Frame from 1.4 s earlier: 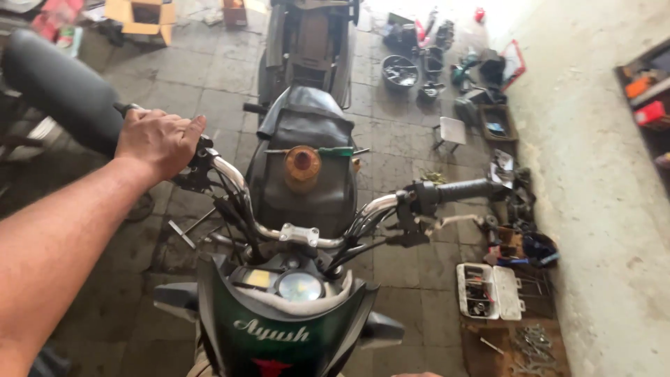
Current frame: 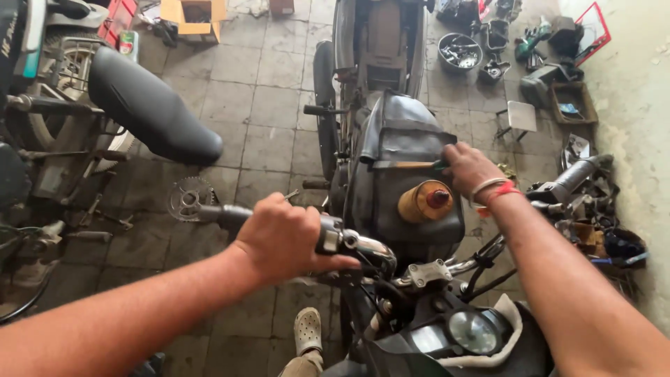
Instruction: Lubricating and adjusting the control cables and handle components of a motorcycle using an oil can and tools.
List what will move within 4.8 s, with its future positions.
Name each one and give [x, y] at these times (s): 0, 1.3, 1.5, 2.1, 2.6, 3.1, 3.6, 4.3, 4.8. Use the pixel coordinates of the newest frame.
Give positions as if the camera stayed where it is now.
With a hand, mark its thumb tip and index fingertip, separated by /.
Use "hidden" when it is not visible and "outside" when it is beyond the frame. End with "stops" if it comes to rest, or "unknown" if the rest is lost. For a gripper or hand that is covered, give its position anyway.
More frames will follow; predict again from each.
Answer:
green-handled screwdriver: [424, 164] outside outside [467, 364] [448, 349] [432, 334] [442, 343] [460, 360] hidden
motorcycle handlebar with headlight cowl: [429, 273] [434, 266] [427, 264] [426, 269] [427, 270] [425, 268] [451, 241] [433, 270] [471, 250]
left hand: [353, 270]/[299, 243] [393, 353]/[372, 288] [391, 350]/[372, 292] [388, 343]/[368, 289] [381, 343]/[340, 309] [378, 342]/[329, 316] [371, 327]/[346, 309] [393, 354]/[378, 285] outside
right hand: [453, 172]/[449, 156] outside outside [473, 376]/[519, 359] [459, 359]/[468, 373] [444, 374]/outside [400, 358]/[425, 373] outside unknown

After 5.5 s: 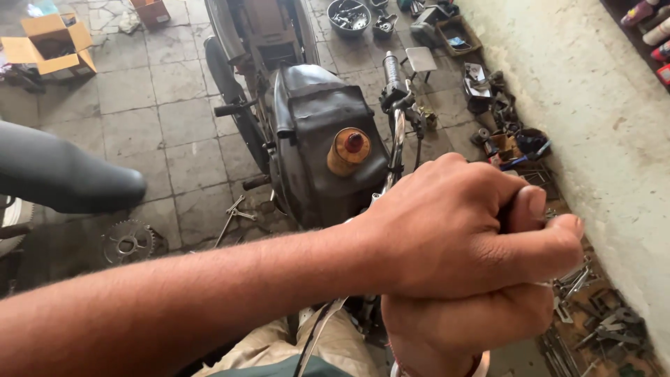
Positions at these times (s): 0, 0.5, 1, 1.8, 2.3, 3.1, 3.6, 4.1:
green-handled screwdriver: hidden hidden [455, 198] [341, 133] [328, 137] hidden hidden hidden
steel T-handle socket wrench: [226, 225] [226, 225] [226, 225] [226, 225] [226, 225] [226, 225] [403, 117] [396, 133]
left hand: [567, 237]/[482, 266] [532, 237]/[499, 224] [267, 182]/[269, 201] [202, 348]/[195, 358] [202, 345]/[197, 351] [239, 323]/[225, 307] [243, 372]/[236, 369] [265, 352]/[255, 338]
right hand: [484, 304]/[406, 313] [566, 125]/[482, 153] [465, 162]/[437, 170] [371, 147]/[374, 130] [367, 150]/[374, 130] [291, 185]/[294, 182] [370, 145]/[376, 150] [360, 159]/[365, 168]

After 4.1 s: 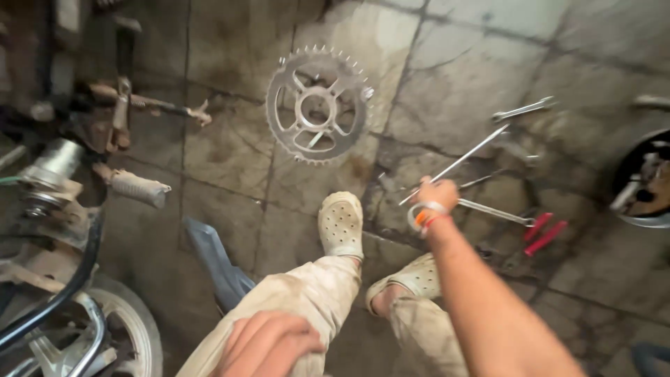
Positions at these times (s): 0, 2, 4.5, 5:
steel T-handle socket wrench: [466, 158] hidden outside outside
left hand: [317, 370]/[313, 355] outside [465, 291]/[485, 299] [461, 289]/[480, 298]
right hand: [424, 177]/[426, 187] outside unknown

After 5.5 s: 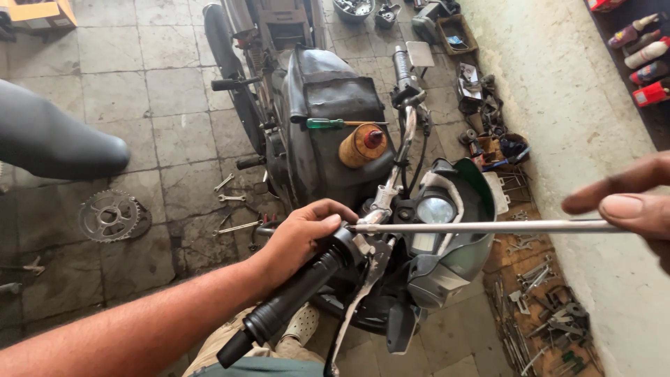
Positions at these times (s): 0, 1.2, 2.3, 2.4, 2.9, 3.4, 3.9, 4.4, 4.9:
steel T-handle socket wrench: [513, 227] [531, 195] [582, 276] [591, 287] [581, 295] [591, 301] [538, 271] [534, 280] [574, 274]
left hand: [340, 218]/[354, 221] [355, 223]/[360, 220] [401, 254]/[387, 253] [399, 248]/[383, 252] [390, 244]/[378, 247] [390, 242]/[378, 244] [364, 215]/[344, 246] [356, 215]/[349, 248] [369, 209]/[341, 216]
right hand: [603, 210]/[595, 204] outside outside outside outside outside [653, 238]/[605, 238] [661, 241]/[623, 234] outside

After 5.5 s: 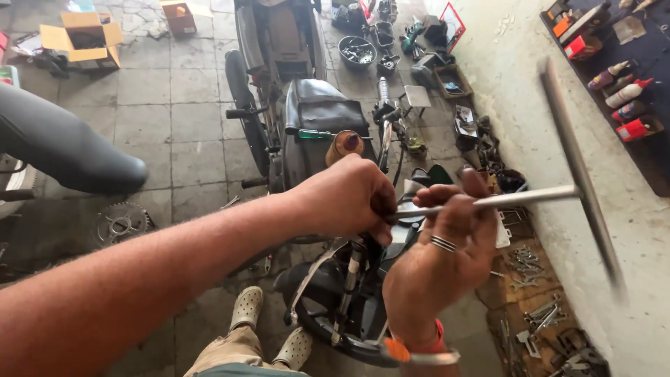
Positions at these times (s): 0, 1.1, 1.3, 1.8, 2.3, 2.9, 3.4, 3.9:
steel T-handle socket wrench: [476, 204] [472, 195] [472, 195] [473, 196] [472, 208] [504, 177] [467, 176] [464, 182]
left hand: [385, 235]/[387, 218] [384, 232]/[387, 211] [388, 235]/[395, 219] [381, 233]/[380, 219] [365, 235]/[367, 231] [381, 214]/[384, 203] [352, 215]/[357, 200] [348, 219]/[355, 208]
right hand: [480, 201]/[462, 177] [445, 195]/[471, 164] [448, 195]/[472, 165] [455, 201]/[478, 167] [449, 202]/[454, 183] [477, 175]/[481, 165] [433, 171]/[433, 162] [423, 176]/[424, 168]

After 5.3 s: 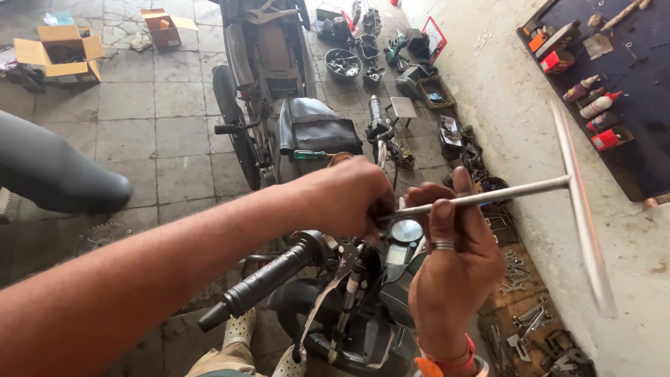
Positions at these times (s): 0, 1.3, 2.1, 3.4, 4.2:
steel T-handle socket wrench: [469, 200] [469, 195] [455, 185] [540, 326] [531, 340]
left hand: [374, 240]/[381, 224] [388, 239]/[386, 219] [335, 225]/[345, 221] [318, 231]/[309, 206] [323, 230]/[297, 219]
right hand: [443, 204]/[462, 172] [452, 194]/[468, 164] [418, 193]/[452, 156] [434, 292]/[475, 288] [425, 312]/[459, 306]

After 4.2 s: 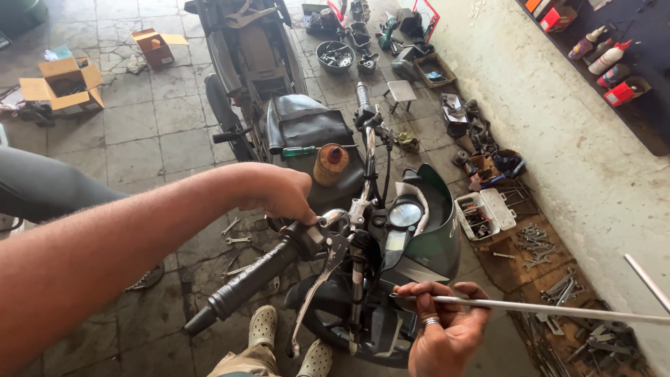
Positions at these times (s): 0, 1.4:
steel T-handle socket wrench: [534, 308] [524, 319]
left hand: [313, 222]/[288, 214] [314, 264]/[314, 250]
right hand: [425, 292]/[459, 282] [422, 312]/[449, 300]

